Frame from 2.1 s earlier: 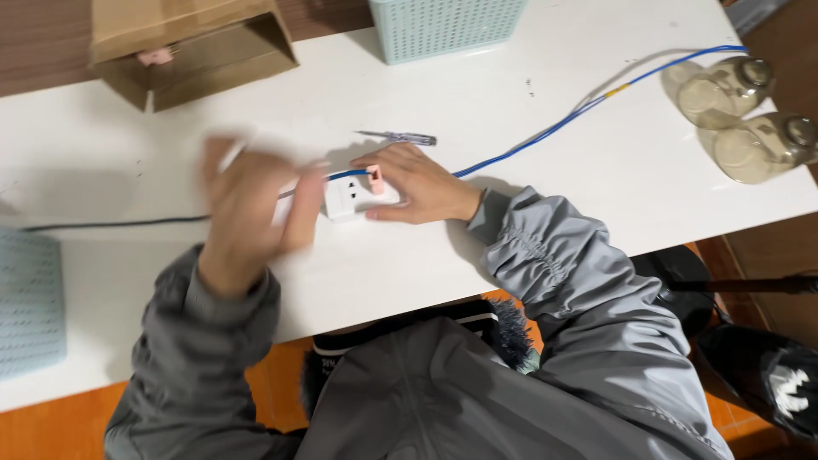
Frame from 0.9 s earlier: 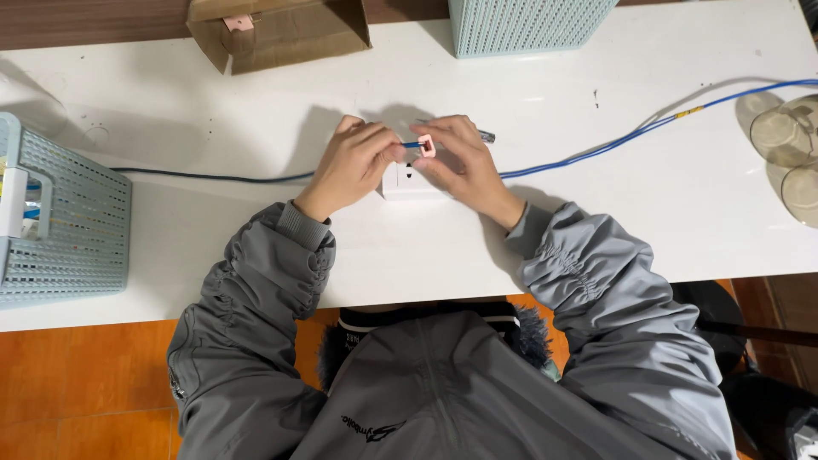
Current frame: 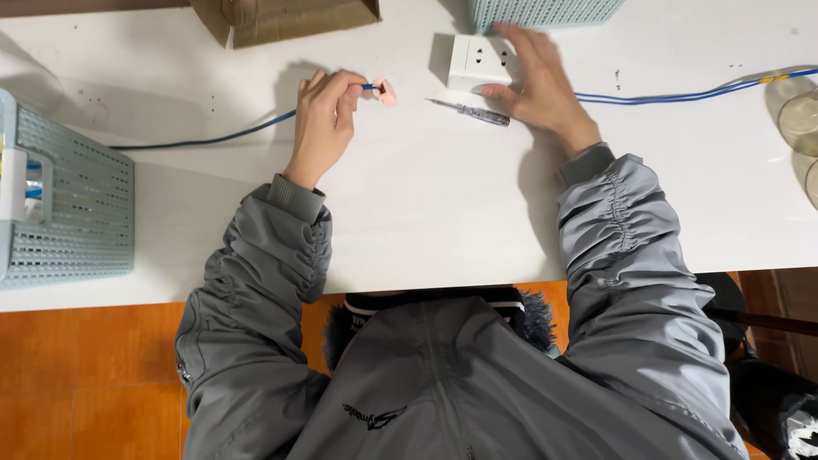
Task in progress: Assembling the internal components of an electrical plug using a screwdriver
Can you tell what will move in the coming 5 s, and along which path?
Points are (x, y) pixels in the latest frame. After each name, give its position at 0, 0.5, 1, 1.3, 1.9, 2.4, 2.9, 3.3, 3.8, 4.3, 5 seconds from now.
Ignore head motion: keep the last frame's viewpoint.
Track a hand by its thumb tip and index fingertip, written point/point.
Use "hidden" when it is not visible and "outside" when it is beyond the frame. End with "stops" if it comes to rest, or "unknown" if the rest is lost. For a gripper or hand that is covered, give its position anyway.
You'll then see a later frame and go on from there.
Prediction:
pink two-pin plug body: (386, 92) (387, 88) (427, 118) (410, 126) (415, 133) (423, 144) (421, 149) (417, 150) (417, 151) (420, 156) (426, 159)
clear-handled screwdriver: (473, 111) (485, 88) (465, 101) (435, 124) (486, 84) (473, 99) (444, 122) (441, 123) (427, 118) (430, 130) (433, 134)
dark blue cable: (243, 133) (240, 131) (256, 141) (260, 145) (263, 148) (267, 154) stops
left hand: (350, 87)/(363, 95) (338, 92)/(364, 95) (389, 115)/(401, 106) (396, 134)/(402, 110) (417, 150)/(412, 116) (426, 153)/(422, 139) (430, 154)/(417, 147) (428, 156)/(421, 143) (427, 159)/(419, 144) (430, 175)/(424, 155) (436, 172)/(423, 155)
right hand: (480, 90)/(495, 27) (488, 92)/(489, 86) (433, 116)/(446, 119) (423, 133)/(433, 125) (472, 92)/(479, 69) (469, 102)/(473, 72) (440, 131)/(451, 109) (425, 136)/(459, 115) (411, 126)/(432, 105) (416, 148)/(414, 115) (427, 140)/(421, 111)

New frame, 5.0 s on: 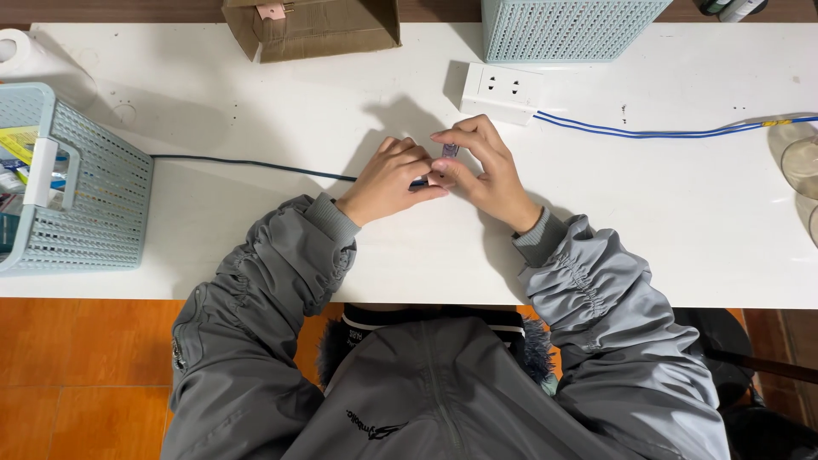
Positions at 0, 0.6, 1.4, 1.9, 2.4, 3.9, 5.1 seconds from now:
pink two-pin plug body: (437, 179) (440, 178) (440, 179) (440, 179) (443, 179) (438, 161) (402, 119)
clear-handled screwdriver: (449, 153) (450, 151) (454, 148) (452, 150) (455, 146) (522, 103) (473, 180)
dark blue cable: (284, 167) (285, 168) (287, 168) (284, 168) (285, 168) (287, 165) (267, 154)
left hand: (446, 192)/(434, 175) (444, 191)/(432, 175) (444, 190)/(431, 178) (442, 189)/(435, 174) (443, 192)/(430, 176) (424, 169)/(432, 151) (382, 103)/(381, 88)
right hand: (440, 160)/(437, 132) (443, 158)/(442, 128) (447, 151)/(445, 122) (447, 153)/(443, 123) (455, 149)/(448, 116) (522, 115)/(517, 92) (440, 176)/(433, 162)

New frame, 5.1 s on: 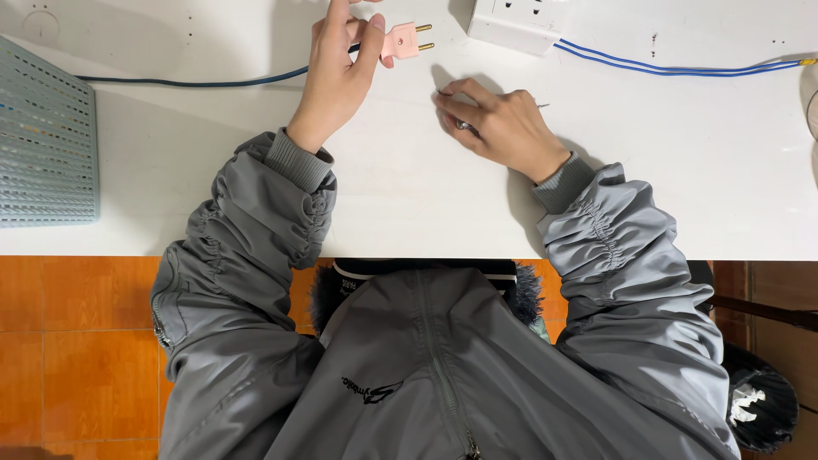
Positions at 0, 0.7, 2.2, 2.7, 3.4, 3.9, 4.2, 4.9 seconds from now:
pink two-pin plug body: (404, 41) (432, 106) (437, 117) (439, 116) (439, 116) (439, 115) (443, 121) (436, 116)
pink plug cover: (403, 41) (440, 106) (498, 86) (490, 80) stops
clear-handled screwdriver: (483, 120) (474, 109) (494, 74) (484, 74) (472, 77) (465, 77) (494, 64) (502, 69)
dark blue cable: (236, 84) (249, 95) stops
small pink cord clamp: hidden hidden hidden hidden hidden hidden (433, 101) (397, 67)
left hand: (380, 18)/outside (427, 86)/(430, 77) (444, 124)/(442, 112) (445, 126)/(438, 111) (444, 126)/(429, 112) (441, 126)/(425, 113) (441, 120)/(442, 101) (400, 80)/(399, 46)
right hand: (445, 115)/(437, 97) (438, 118)/(441, 93) (484, 82)/(478, 56) (491, 73)/(486, 37) (478, 77)/(471, 37) (471, 80)/(462, 39) (512, 61)/(513, 20) (465, 81)/(477, 57)

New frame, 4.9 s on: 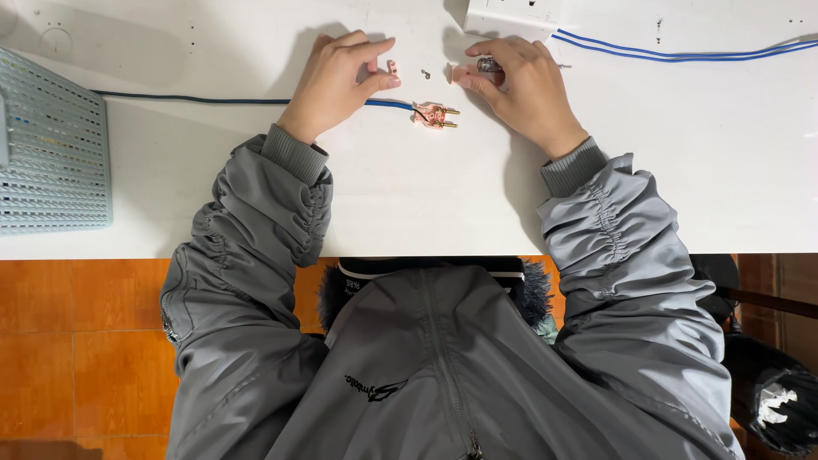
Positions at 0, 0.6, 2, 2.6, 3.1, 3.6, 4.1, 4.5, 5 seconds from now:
clear-handled screwdriver: (498, 65) (520, 35) (468, 77) stops
left hand: (397, 80)/(395, 47) (421, 123)/(422, 117) (434, 127)/(422, 125) (434, 128)/(424, 126) (433, 128)/(424, 125) (432, 127)/(423, 126) (432, 128)/(423, 124) (435, 130)/(432, 121) (432, 129)/(422, 125)
right hand: (462, 79)/(473, 54) (498, 43)/(513, 5) (477, 76)/(469, 40) (460, 80)/(465, 56) (467, 76)/(472, 45) (464, 81)/(467, 40) (483, 75)/(470, 41) (468, 85)/(465, 46) (476, 76)/(471, 38)

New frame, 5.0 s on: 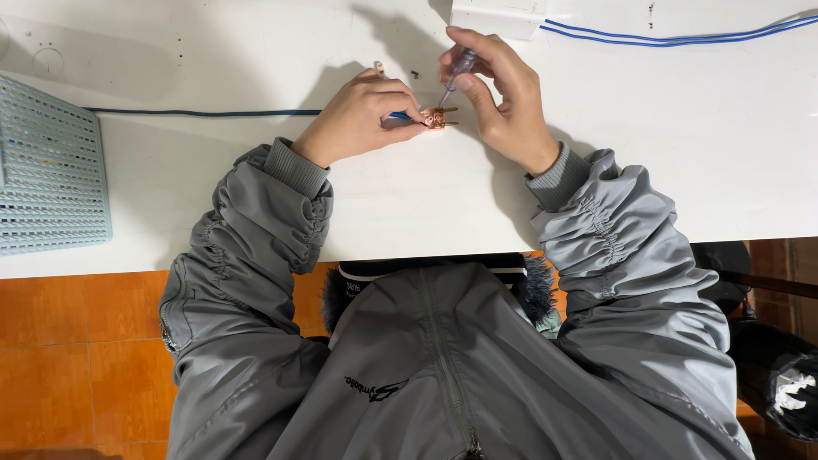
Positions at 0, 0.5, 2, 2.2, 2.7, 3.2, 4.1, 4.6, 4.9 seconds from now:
clear-handled screwdriver: (458, 72) (457, 81) (455, 89) stops
right hand: (461, 72)/(453, 33) (453, 80)/(450, 46) (458, 86)/(441, 62) (456, 86)/(442, 63) (455, 88)/(439, 61) (443, 99)/(438, 74) (441, 96)/(436, 64) (451, 92)/(435, 57) (451, 93)/(437, 61)

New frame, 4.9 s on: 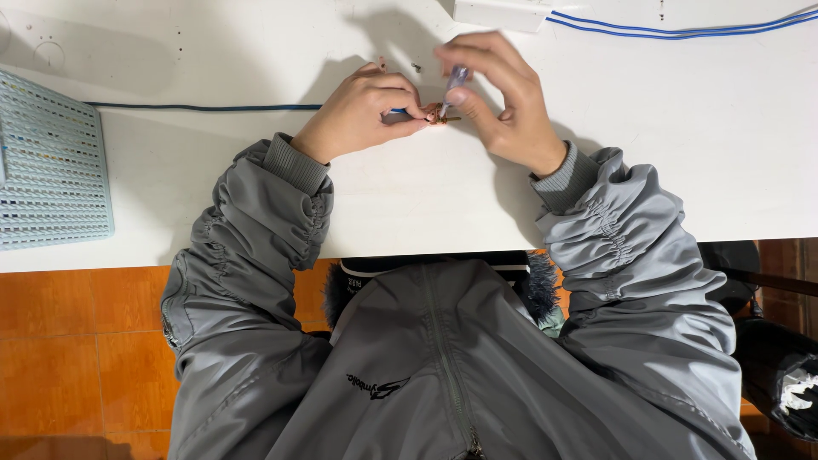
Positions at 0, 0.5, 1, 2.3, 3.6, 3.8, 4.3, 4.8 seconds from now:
clear-handled screwdriver: (454, 86) (455, 89) (480, 64) (489, 78) (475, 60) (476, 58) (458, 73) (457, 71)
small pink cord clamp: (381, 63) (381, 63) (381, 63) (381, 63) (430, 103) (428, 103) (423, 104) (414, 112)
left hand: (427, 123)/(417, 121) (428, 122)/(418, 121) (426, 123)/(418, 121) (380, 78)/(374, 50) (447, 119)/(441, 104) (447, 119)/(441, 103) (447, 120)/(424, 111) (446, 116)/(425, 103)
right hand: (453, 88)/(439, 54) (436, 100)/(437, 74) (484, 67)/(467, 37) (455, 113)/(451, 74) (462, 66)/(476, 30) (462, 65)/(476, 30) (469, 70)/(451, 35) (462, 63)/(461, 41)

